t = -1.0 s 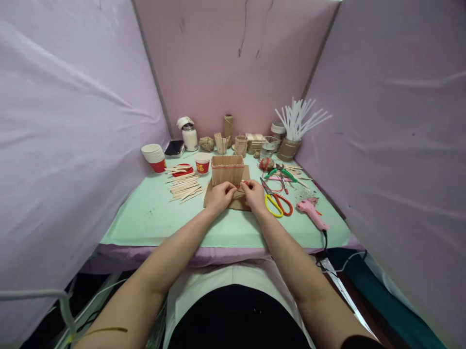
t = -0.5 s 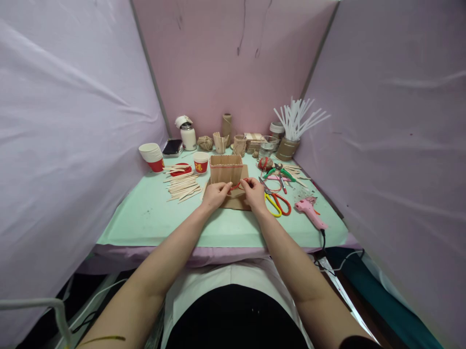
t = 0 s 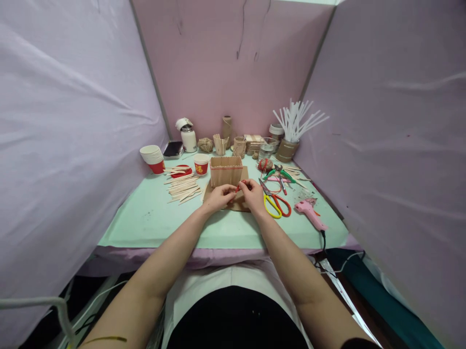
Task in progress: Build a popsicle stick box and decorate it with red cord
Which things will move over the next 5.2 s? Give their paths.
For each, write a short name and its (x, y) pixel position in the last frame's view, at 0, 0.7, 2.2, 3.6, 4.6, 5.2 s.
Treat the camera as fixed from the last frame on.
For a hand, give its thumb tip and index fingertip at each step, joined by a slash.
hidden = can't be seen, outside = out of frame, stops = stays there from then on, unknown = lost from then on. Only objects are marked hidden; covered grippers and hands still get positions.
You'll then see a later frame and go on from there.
right hand: (240, 182)/(241, 186) (233, 186)/(234, 190) (241, 183)/(240, 187) (243, 185)/(242, 184) (233, 188)/(232, 190) (236, 185)/(236, 188)

